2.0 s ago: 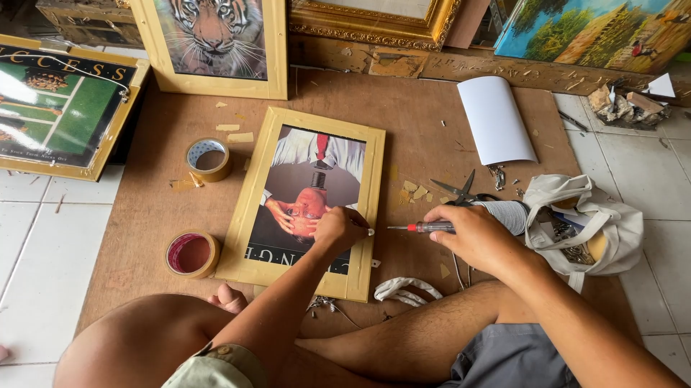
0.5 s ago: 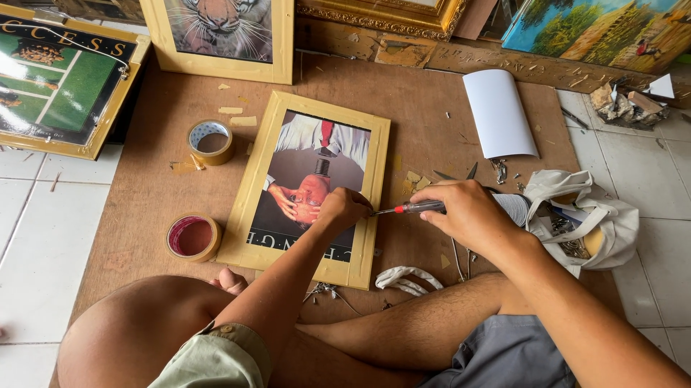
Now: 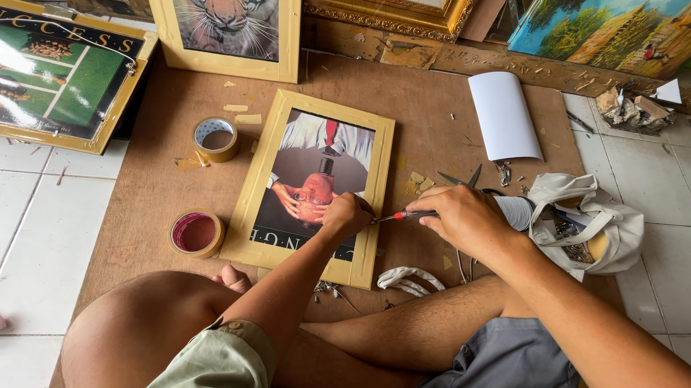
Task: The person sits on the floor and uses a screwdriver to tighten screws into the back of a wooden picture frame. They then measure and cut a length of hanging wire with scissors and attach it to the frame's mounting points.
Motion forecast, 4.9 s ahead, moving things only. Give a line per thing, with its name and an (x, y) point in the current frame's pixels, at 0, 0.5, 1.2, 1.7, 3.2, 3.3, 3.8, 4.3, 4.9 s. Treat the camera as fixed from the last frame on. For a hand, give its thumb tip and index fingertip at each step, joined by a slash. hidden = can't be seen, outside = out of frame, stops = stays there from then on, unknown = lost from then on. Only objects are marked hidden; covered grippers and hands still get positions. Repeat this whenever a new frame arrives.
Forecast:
right hand: (424, 221)/(411, 213) (408, 215)/(401, 209) (404, 203)/(409, 209) (406, 201)/(406, 195) (428, 225)/(395, 190) (426, 225)/(402, 221) (413, 227)/(397, 221) (411, 225)/(396, 218) (401, 210)/(415, 215)

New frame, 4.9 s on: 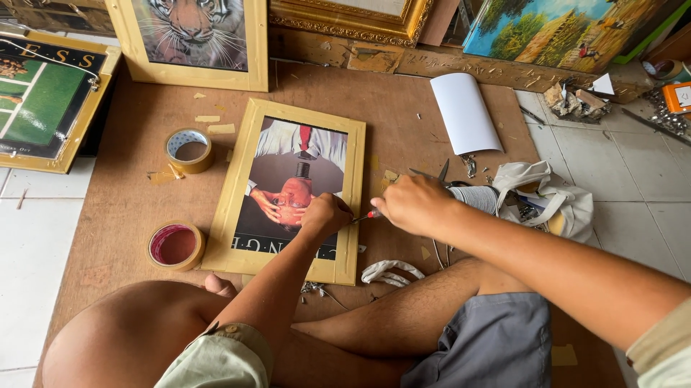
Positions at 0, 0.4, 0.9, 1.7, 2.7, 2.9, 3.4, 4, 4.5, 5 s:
left hand: (351, 217)/(350, 213) (352, 216)/(351, 213) (351, 216)/(351, 213) (352, 217)/(348, 212) (354, 217)/(351, 212) (354, 218)/(351, 213) (354, 219)/(351, 212) (351, 219)/(348, 212) (346, 218)/(350, 213) (367, 239)/(367, 244)
right hand: (376, 202)/(391, 206) (382, 219)/(367, 213) (384, 219)/(367, 212) (367, 201)/(381, 172) (377, 196)/(387, 205) (410, 216)/(368, 208) (402, 216)/(363, 193) (401, 207)/(372, 208) (401, 206)/(376, 209) (376, 197)/(376, 204)

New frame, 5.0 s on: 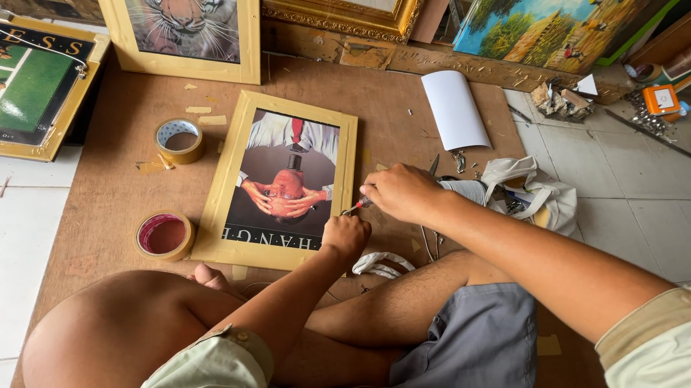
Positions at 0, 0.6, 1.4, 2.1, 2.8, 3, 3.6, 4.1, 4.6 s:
left hand: (359, 232)/(359, 238) (366, 273)/(359, 258) (343, 219)/(342, 206) (347, 220)/(339, 209) (348, 222)/(342, 214) (348, 222)/(341, 214) (349, 223)/(341, 214) (340, 215)/(335, 197) (343, 218)/(333, 178)
right hand: (368, 188)/(368, 195) (365, 186)/(367, 197) (360, 190)/(373, 200) (389, 196)/(365, 197) (373, 181)/(380, 189) (387, 185)/(357, 192) (387, 200)/(361, 202) (390, 201)/(366, 216) (381, 189)/(355, 201)

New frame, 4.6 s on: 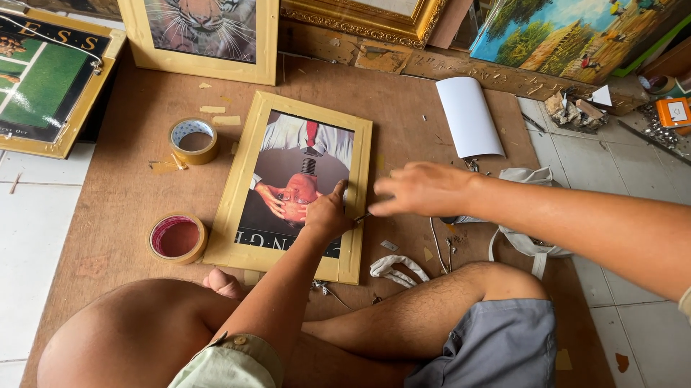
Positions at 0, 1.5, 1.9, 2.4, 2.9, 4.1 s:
right hand: (398, 198)/(372, 209) (401, 211)/(382, 216) (383, 208)/(391, 195) (380, 210)/(373, 192) (403, 216)/(380, 216) (399, 211)/(372, 215)

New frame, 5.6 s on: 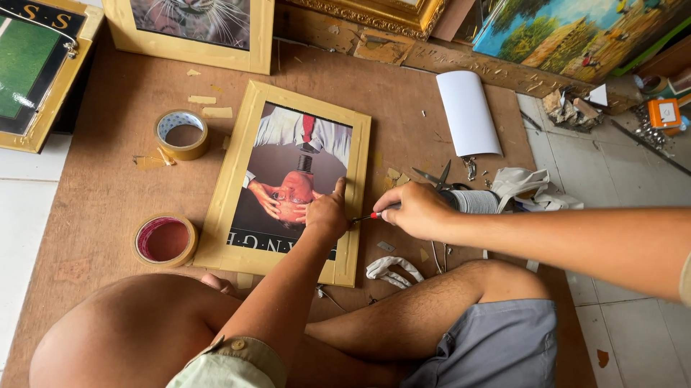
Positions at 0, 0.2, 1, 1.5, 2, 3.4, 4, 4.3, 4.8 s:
red and grey screwdriver: (380, 213) (387, 212) (402, 222) (388, 202) (399, 210) (398, 186) (402, 203) (401, 213) (394, 209)
wooden frame with CHANGE poster: (288, 182) (288, 182) (288, 182) (288, 182) (291, 183) (360, 184) (367, 183) stops
left hand: (352, 226)/(340, 181) (353, 225)/(341, 181) (354, 217)/(343, 189) (236, 153)/(225, 153) (216, 199)/(211, 194) (326, 239)/(322, 241) (346, 230)/(340, 208) (356, 227)/(348, 210) (357, 228)/(351, 211)
right hand: (387, 216)/(376, 211) (395, 216)/(393, 193) (420, 218)/(413, 224) (373, 213)/(375, 220) (386, 222)/(377, 217) (399, 195)/(400, 191) (379, 220)/(379, 221) (378, 227)/(374, 219) (369, 220)/(365, 212)

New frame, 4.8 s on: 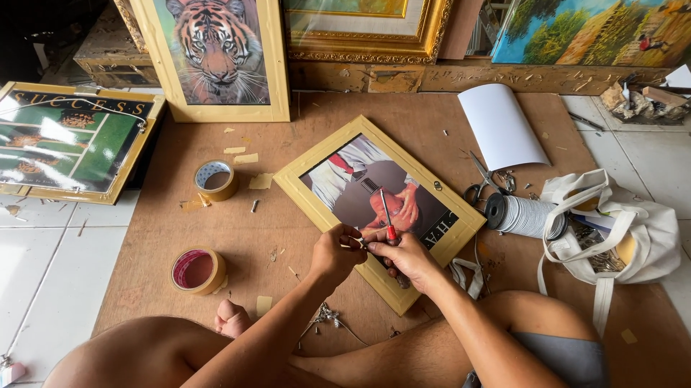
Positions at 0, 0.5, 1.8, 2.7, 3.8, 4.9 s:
red and grey screwdriver: (391, 232) (390, 233) (390, 243) (385, 241) (396, 278) (380, 250)
small metal ring hanger: (360, 244) (361, 241) (357, 253) (363, 248) (347, 261) (361, 258)
left hand: (367, 256)/(361, 239) (368, 253)/(359, 235) (354, 260)/(352, 244) (365, 257)/(358, 242) (349, 258)/(345, 250) (358, 265)/(359, 255)
right hand: (363, 245)/(362, 238) (363, 243)/(362, 238) (375, 258)/(374, 252) (367, 256)/(368, 247) (407, 292)/(399, 275) (390, 251)/(382, 243)

